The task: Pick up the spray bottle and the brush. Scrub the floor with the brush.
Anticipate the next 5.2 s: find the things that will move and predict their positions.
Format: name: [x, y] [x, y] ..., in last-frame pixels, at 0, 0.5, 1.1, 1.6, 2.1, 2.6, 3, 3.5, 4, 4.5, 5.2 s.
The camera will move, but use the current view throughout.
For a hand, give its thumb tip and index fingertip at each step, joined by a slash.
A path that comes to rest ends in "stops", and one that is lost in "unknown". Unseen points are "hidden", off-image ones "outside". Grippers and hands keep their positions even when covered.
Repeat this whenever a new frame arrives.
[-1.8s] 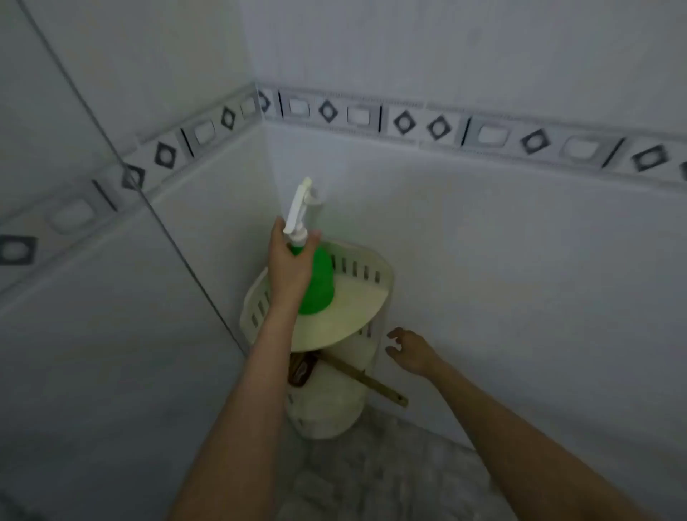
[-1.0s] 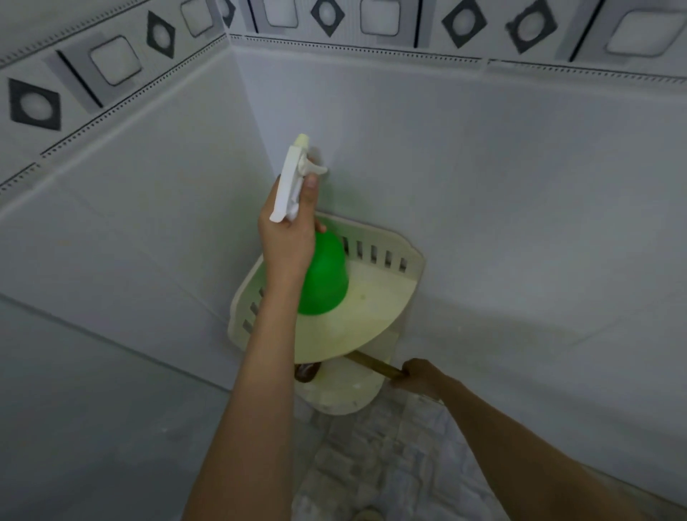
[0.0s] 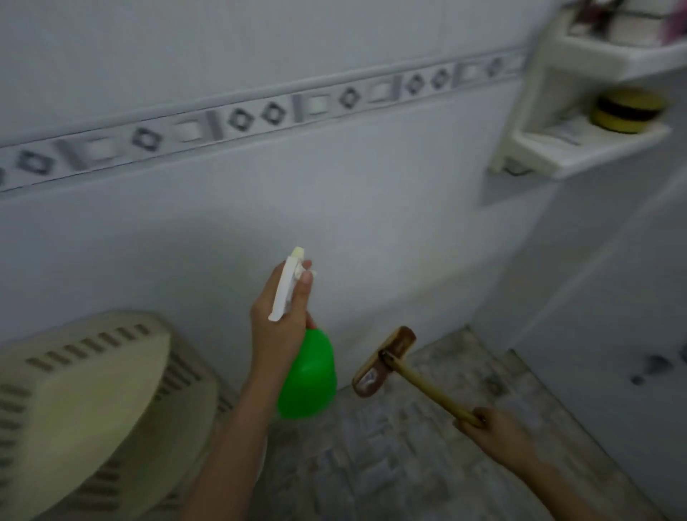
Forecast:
green spray bottle: [308, 362] [502, 411] [452, 443] [434, 455] [426, 452] [421, 447] [420, 444] [436, 450] [454, 465] [463, 469] [488, 478]
wooden-handled scrub brush: [395, 363] [579, 407] [537, 443] [517, 455] [507, 454] [508, 447] [506, 453] [525, 463] [550, 504] outside [586, 520]
left hand: [303, 272]/[303, 253] [530, 357]/[536, 351] [494, 431]/[494, 431] [478, 440]/[466, 446] [473, 442]/[458, 447] [470, 434]/[454, 438] [470, 431]/[453, 434] [486, 441]/[469, 443] [503, 455]/[495, 463] [510, 460]/[507, 465] [542, 476]/[538, 480]
right hand: [453, 419]/[477, 434] [611, 484]/[626, 513] [539, 475]/[535, 490] [531, 473]/[533, 473] [525, 457]/[527, 466] [523, 458]/[524, 462] [522, 456]/[526, 464] [540, 481]/[543, 483] outside outside outside

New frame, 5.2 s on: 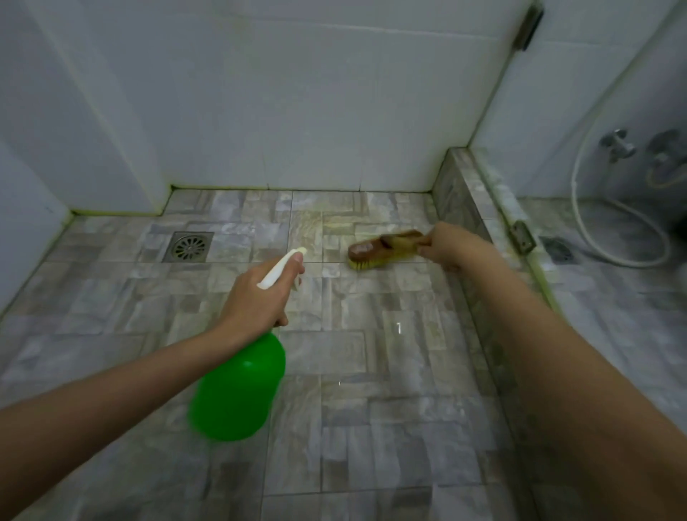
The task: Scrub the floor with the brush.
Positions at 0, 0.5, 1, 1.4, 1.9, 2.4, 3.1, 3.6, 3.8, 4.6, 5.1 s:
green spray bottle: [246, 370] [263, 319] [266, 307] [260, 289] [261, 286] [255, 285] [242, 288] [213, 307] [214, 311] [188, 275] [188, 267]
wooden-handled scrub brush: [392, 246] [392, 218] [392, 223] [410, 227] [401, 187] [399, 189] [345, 207] [331, 197] [334, 197] [311, 195] [310, 186]
left hand: [297, 250]/[306, 268] [293, 201]/[304, 226] [298, 204]/[307, 229] [286, 188]/[299, 208] [284, 185]/[299, 203] [276, 182]/[290, 202] [260, 185]/[274, 207] [252, 202]/[258, 237] [255, 207]/[253, 246] [183, 185]/[197, 188] [170, 185]/[185, 180]
right hand: [420, 248]/[427, 254] [413, 224]/[420, 232] [412, 220]/[421, 220] [443, 228]/[446, 234] [417, 204]/[421, 206] [407, 217]/[407, 208] [359, 221]/[350, 198] [354, 202]/[350, 204] [362, 199]/[363, 202] [331, 215]/[311, 182] [321, 209]/[316, 186]

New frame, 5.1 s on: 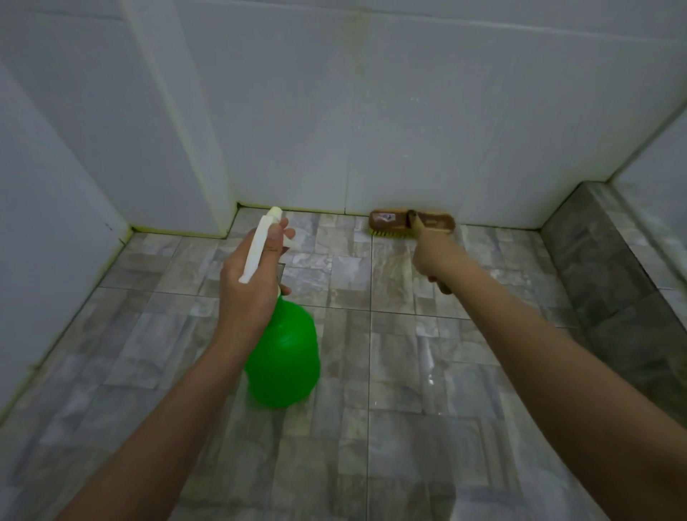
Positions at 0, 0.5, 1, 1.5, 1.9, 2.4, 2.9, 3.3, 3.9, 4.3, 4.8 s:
green spray bottle: [281, 338] [286, 343] [293, 367] [326, 391] [364, 388] [397, 392] [419, 393] [410, 396] [395, 369] [363, 376] [259, 421]
wooden-handled scrub brush: [414, 223] [408, 255] [427, 255] [455, 260] [500, 264] [533, 321] [558, 306] [543, 274] [514, 258] [459, 269] [385, 266]
left hand: [270, 228]/[284, 219] [282, 229]/[296, 222] [305, 245]/[315, 233] [345, 262]/[361, 261] [383, 259]/[400, 257] [417, 261]/[435, 259] [440, 259]/[455, 250] [433, 272]/[437, 255] [404, 250]/[417, 239] [373, 249]/[387, 238] [254, 261]/[275, 250]
right hand: [430, 255]/[419, 222] [419, 284]/[419, 274] [447, 295]/[432, 246] [483, 298]/[461, 246] [517, 310]/[505, 255] [567, 366]/[544, 304] [584, 352]/[561, 291] [569, 323]/[547, 267] [531, 286]/[510, 243] [473, 293]/[462, 262] [411, 295]/[381, 255]

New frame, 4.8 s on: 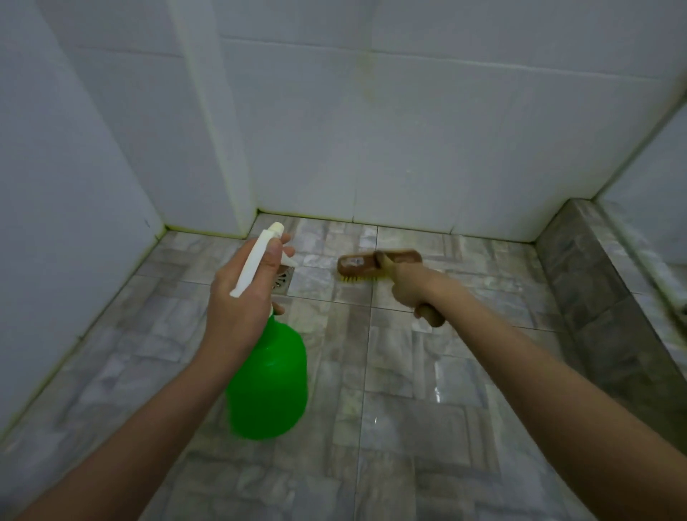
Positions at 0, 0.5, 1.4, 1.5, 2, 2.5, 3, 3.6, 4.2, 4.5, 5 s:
green spray bottle: [268, 364] [201, 364] [127, 358] [137, 363] [175, 350] [171, 344] [146, 332] [132, 325] [131, 330] [131, 333] [135, 324]
wooden-handled scrub brush: [383, 263] [352, 244] [293, 254] [301, 245] [307, 244] [299, 246] [278, 216] [275, 214] [276, 213] [298, 220] [294, 217]
left hand: [272, 238]/[288, 232] [211, 242]/[234, 236] [144, 246]/[165, 243] [165, 245]/[187, 257] [223, 235]/[221, 266] [200, 228]/[215, 252] [134, 231]/[168, 237] [91, 233]/[133, 236] [100, 236]/[140, 240] [105, 242]/[143, 244] [104, 234]/[139, 235]
right hand: [405, 289]/[381, 255] [366, 276]/[354, 236] [304, 282]/[304, 258] [313, 277]/[310, 253] [318, 273]/[318, 258] [302, 275]/[306, 258] [287, 251]/[286, 221] [268, 246]/[275, 228] [269, 244]/[282, 233] [306, 262]/[307, 222] [291, 244]/[296, 240]

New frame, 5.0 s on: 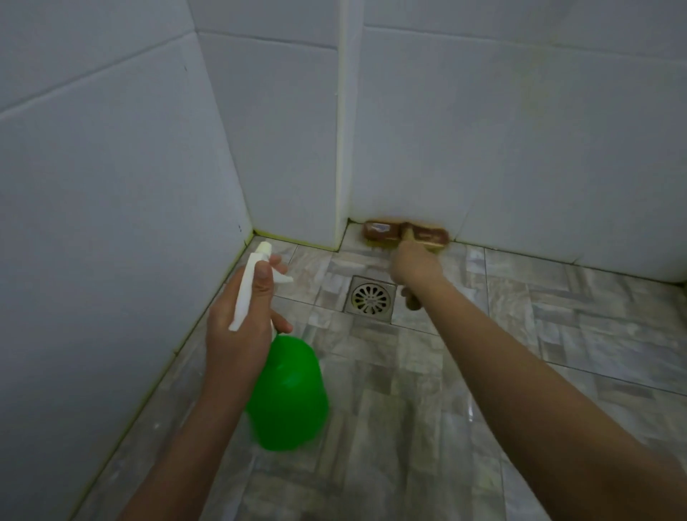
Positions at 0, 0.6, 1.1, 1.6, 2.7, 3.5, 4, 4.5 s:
green spray bottle: [287, 377] [260, 404] [217, 437] [162, 458] [152, 450] [166, 442] [169, 449] [172, 442]
wooden-handled scrub brush: [407, 235] [377, 256] [350, 260] [276, 286] [239, 274] [261, 259] [263, 260] [282, 270]
left hand: [259, 262]/[284, 262] [242, 265]/[269, 263] [204, 285]/[229, 283] [138, 296]/[173, 293] [129, 296]/[163, 292] [137, 302]/[177, 297] [154, 303]/[192, 304] [144, 298]/[181, 291]
right hand: [402, 266]/[404, 261] [396, 291]/[380, 243] [380, 295]/[345, 247] [317, 306]/[279, 282] [251, 264]/[295, 261] [268, 262]/[314, 259] [280, 260]/[323, 266] [278, 264]/[326, 257]

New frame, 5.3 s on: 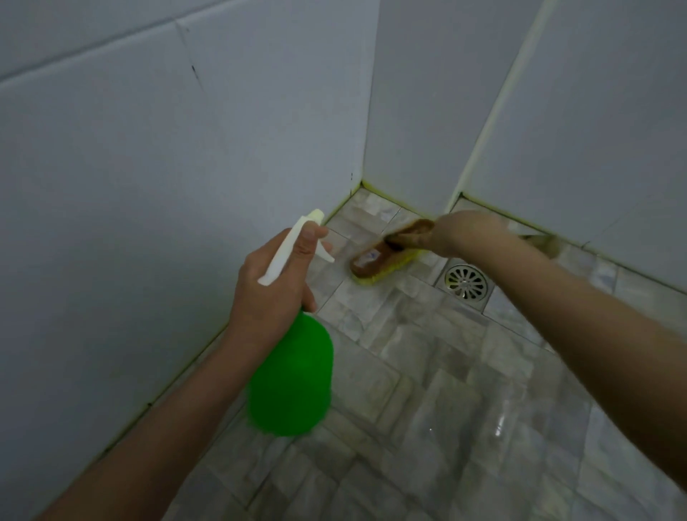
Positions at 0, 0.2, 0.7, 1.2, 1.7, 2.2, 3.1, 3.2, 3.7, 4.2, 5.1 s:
green spray bottle: [291, 359] [273, 378] [170, 453] outside outside outside outside outside outside outside outside
wooden-handled scrub brush: [398, 245] [357, 227] [339, 283] [278, 284] [307, 321] [352, 353] [373, 284] [373, 284] [303, 360] [234, 385] [138, 475]
left hand: [307, 220]/[332, 233] [294, 236]/[320, 243] [181, 282]/[222, 279] [144, 327]/[193, 322] [142, 371]/[191, 355] [162, 392]/[213, 387] [219, 382]/[265, 383] [207, 402]/[259, 389] outside outside outside
right hand: [394, 240]/[445, 251] [374, 232]/[409, 246] [336, 280]/[401, 287] [306, 300]/[350, 316] [333, 326]/[378, 330] [377, 356]/[415, 344] [402, 303]/[440, 321] [399, 295]/[434, 304] [329, 357]/[379, 345] [256, 396]/[315, 389] [177, 489]/[239, 511]

